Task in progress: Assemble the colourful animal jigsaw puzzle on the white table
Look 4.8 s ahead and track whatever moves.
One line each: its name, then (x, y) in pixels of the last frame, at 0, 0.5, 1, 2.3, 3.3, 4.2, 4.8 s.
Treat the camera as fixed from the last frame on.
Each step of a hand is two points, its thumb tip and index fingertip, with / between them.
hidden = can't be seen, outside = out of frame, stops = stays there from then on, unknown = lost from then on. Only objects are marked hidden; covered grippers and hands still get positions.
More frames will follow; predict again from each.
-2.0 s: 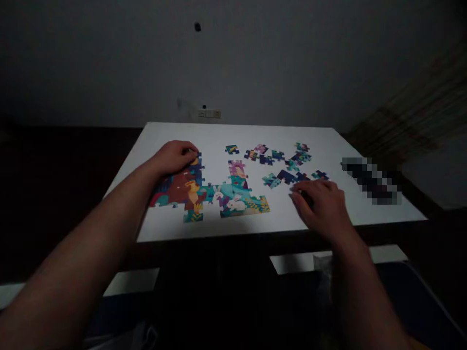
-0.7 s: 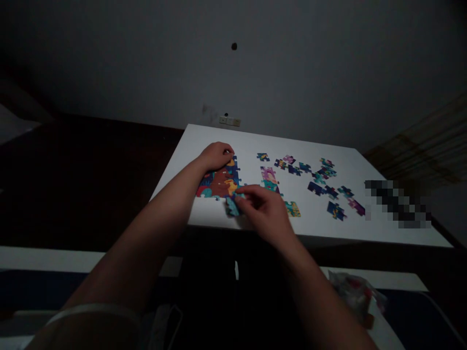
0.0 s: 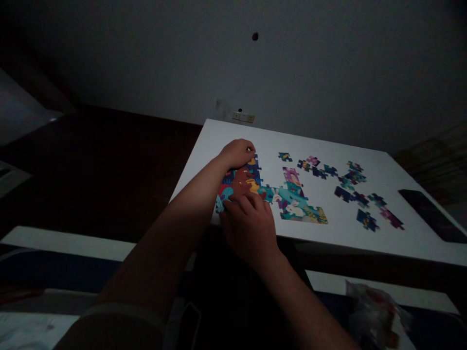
dark blue puzzle piece with leaf sprig: (367, 221) (367, 221) hidden (359, 214) (361, 213) (365, 214) (366, 214)
right hand: (222, 212)/(217, 209) (218, 213)/(213, 206) (340, 210)/(328, 199) (355, 218)/(355, 209) (355, 217)/(359, 210) (358, 214)/(357, 209) (359, 214)/(358, 211)

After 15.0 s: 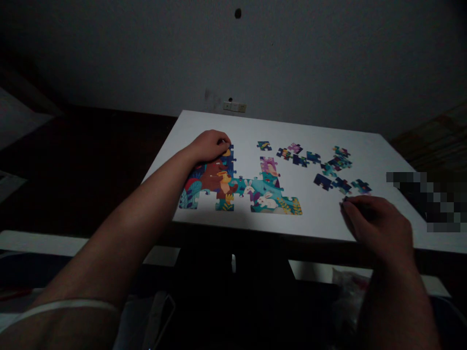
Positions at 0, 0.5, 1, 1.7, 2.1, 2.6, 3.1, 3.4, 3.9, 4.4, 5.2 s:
left hand: (226, 147)/(231, 147) (227, 146)/(230, 147) (227, 148)/(231, 148) (228, 149)/(232, 148) (229, 148)/(232, 148) (229, 147)/(232, 148) (225, 137)/(228, 135) (211, 126)/(213, 122) (210, 117)/(207, 123) (205, 102)/(209, 123) (218, 134)/(219, 135)

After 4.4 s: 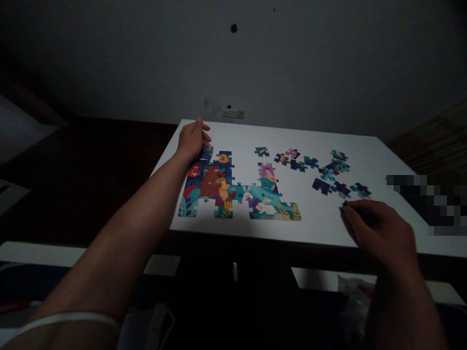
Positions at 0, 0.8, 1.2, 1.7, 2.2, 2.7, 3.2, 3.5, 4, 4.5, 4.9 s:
dark blue puzzle piece with leaf sprig: (349, 207) (347, 207) (346, 207) (345, 211) (334, 217) (307, 193) (258, 159) (261, 155) (262, 155) (272, 157) (273, 155)
left hand: (203, 112)/(208, 131) (216, 141)/(217, 143) (208, 135)/(208, 138) (210, 138)/(208, 141) (209, 139)/(208, 142) (210, 141)/(210, 142) stops
right hand: (344, 211)/(346, 209) (344, 209)/(346, 208) (340, 212)/(341, 203) (340, 218)/(346, 203) (331, 223)/(334, 209) (309, 195)/(305, 181) (259, 158)/(263, 156) (265, 151)/(264, 147) (267, 153)/(264, 152) (275, 160)/(270, 156) (275, 153)/(272, 145)

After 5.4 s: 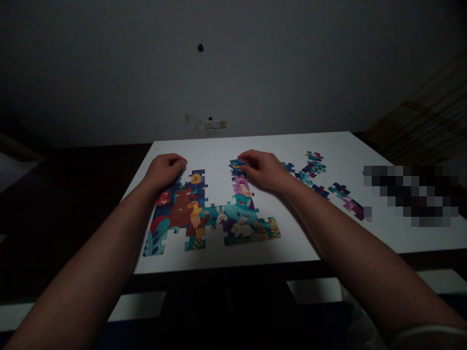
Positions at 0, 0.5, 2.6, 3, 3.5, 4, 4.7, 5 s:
navy and orange puzzle piece: (258, 168) (258, 168) (258, 168) (259, 168) (257, 169) (223, 182) (216, 193) (216, 194)
right hand: (240, 168)/(235, 161) (240, 173)/(231, 165) (305, 135)/(298, 139) (257, 175)/(257, 165) (260, 173)/(257, 166) (225, 181)/(226, 178) (220, 193)/(217, 189) (221, 194)/(217, 191)

